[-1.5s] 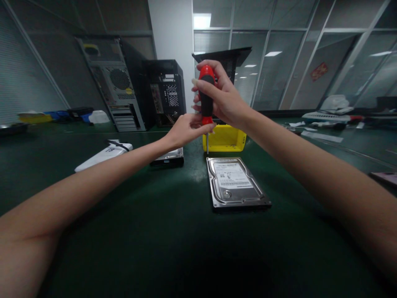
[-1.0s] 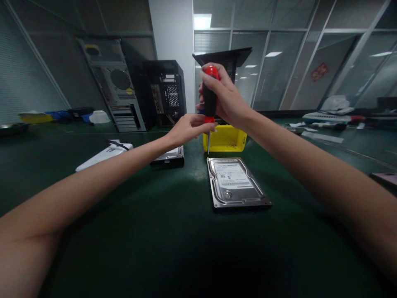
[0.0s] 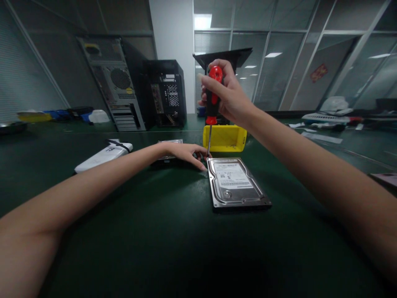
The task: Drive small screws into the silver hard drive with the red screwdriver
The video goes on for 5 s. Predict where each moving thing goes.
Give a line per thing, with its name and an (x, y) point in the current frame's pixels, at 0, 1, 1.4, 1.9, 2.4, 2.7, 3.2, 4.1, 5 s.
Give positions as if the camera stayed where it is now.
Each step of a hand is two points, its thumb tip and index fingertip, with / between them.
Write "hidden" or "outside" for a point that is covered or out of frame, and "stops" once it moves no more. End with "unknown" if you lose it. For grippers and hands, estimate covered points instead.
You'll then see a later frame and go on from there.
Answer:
right hand: (203, 78)/(211, 68) (199, 80)/(209, 74) (207, 64)/(208, 76) (204, 70)/(208, 69) (213, 63)/(204, 75) (209, 67)/(210, 76) (216, 62)/(202, 73) (213, 64)/(205, 76) (206, 68)/(205, 72)

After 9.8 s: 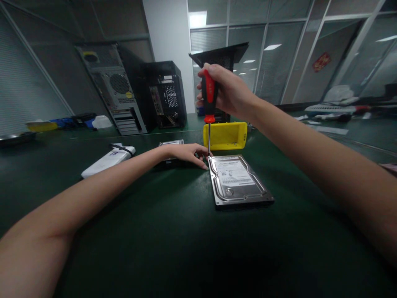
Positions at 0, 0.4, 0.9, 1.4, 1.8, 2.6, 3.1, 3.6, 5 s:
left hand: (207, 170)/(214, 161) (207, 169)/(214, 161) (207, 169)/(214, 160) (207, 169)/(214, 160) (207, 169)/(214, 160) (206, 169)/(215, 160) (209, 163)/(219, 158) stops

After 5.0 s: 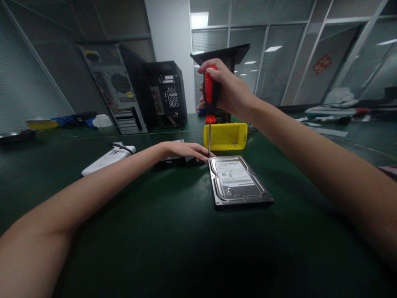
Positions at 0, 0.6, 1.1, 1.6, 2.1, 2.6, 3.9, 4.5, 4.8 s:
right hand: (208, 72)/(202, 71) (201, 78)/(200, 71) (207, 69)/(204, 74) (202, 75)/(197, 70) (206, 74)/(196, 70) (211, 70)/(198, 64) (211, 66)/(198, 70) (206, 69)/(203, 74) (205, 69)/(210, 77)

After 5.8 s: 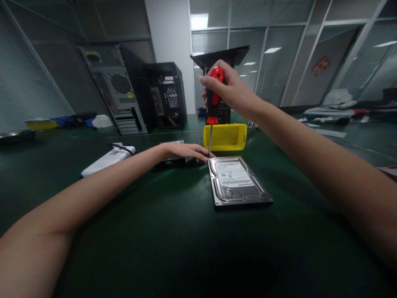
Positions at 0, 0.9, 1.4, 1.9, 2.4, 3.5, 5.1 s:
red and black screwdriver: (213, 107) (212, 105) (266, 113) (273, 145) (274, 148) stops
left hand: (209, 162)/(219, 161) (209, 161)/(219, 161) (209, 159)/(219, 160) (214, 154)/(208, 159) (215, 156)/(207, 160) (213, 159)/(207, 160) (208, 158)/(213, 159)
right hand: (199, 79)/(212, 82) (203, 88)/(207, 69) (248, 101)/(244, 95) (254, 137)/(253, 140) (255, 142)/(256, 143) (253, 135)/(252, 137) unknown

